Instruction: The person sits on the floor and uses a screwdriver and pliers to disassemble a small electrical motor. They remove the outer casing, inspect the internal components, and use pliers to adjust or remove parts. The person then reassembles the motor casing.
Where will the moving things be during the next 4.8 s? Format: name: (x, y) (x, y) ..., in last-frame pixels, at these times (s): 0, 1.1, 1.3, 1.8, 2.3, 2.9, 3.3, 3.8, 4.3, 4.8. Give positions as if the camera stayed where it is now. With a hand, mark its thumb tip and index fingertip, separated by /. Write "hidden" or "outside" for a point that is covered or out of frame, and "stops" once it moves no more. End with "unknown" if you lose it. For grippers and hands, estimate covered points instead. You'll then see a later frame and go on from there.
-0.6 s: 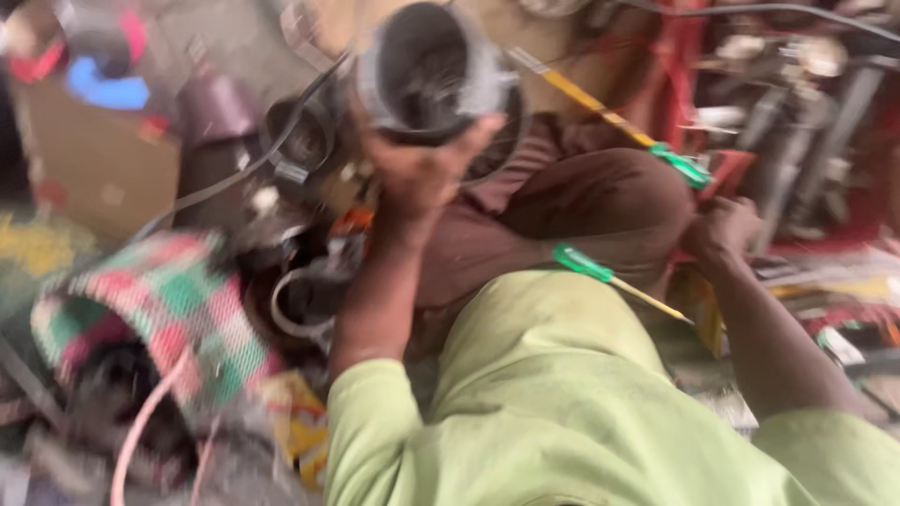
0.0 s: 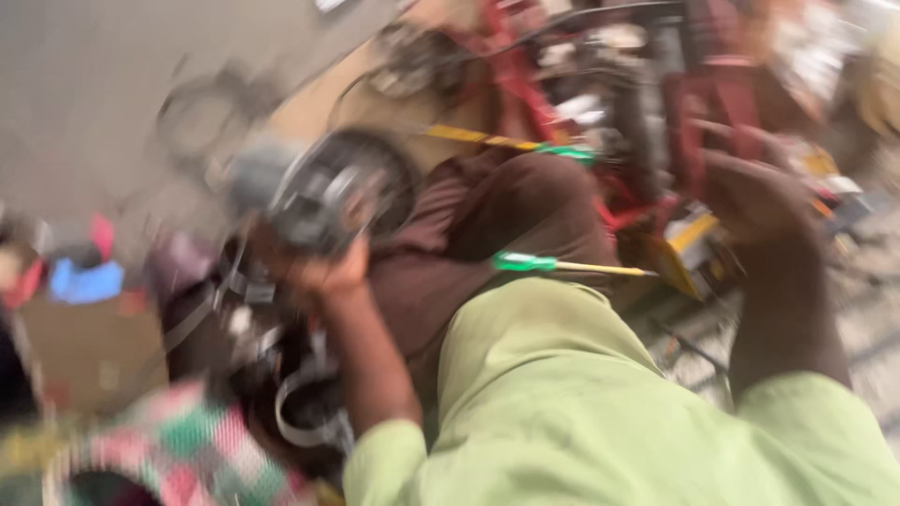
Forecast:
grey metal motor housing: (302, 197) (311, 156) (308, 156) (311, 144) (268, 147) (303, 171) (327, 189) (324, 182) (330, 188) (343, 176)
red-handled pliers: (714, 112) (470, 195) (470, 191) (461, 209) (489, 160) (472, 119) (410, 76) (447, 76) (457, 86) (482, 105)
left hand: (246, 226)/(270, 172) (298, 168)/(280, 147) (300, 165)/(280, 143) (269, 148)/(254, 127) (195, 157)/(219, 133) (235, 187)/(265, 145) (277, 204)/(306, 169) (267, 201)/(299, 165) (265, 215)/(307, 165) (280, 204)/(321, 151)
right hand: (708, 162)/(697, 141) (507, 255)/(502, 245) (508, 245)/(501, 234) (524, 270)/(510, 270) (534, 234)/(529, 222) (516, 180)/(507, 173) (450, 123)/(437, 123) (473, 123)/(464, 119) (494, 148)/(489, 97) (498, 191)/(493, 97)

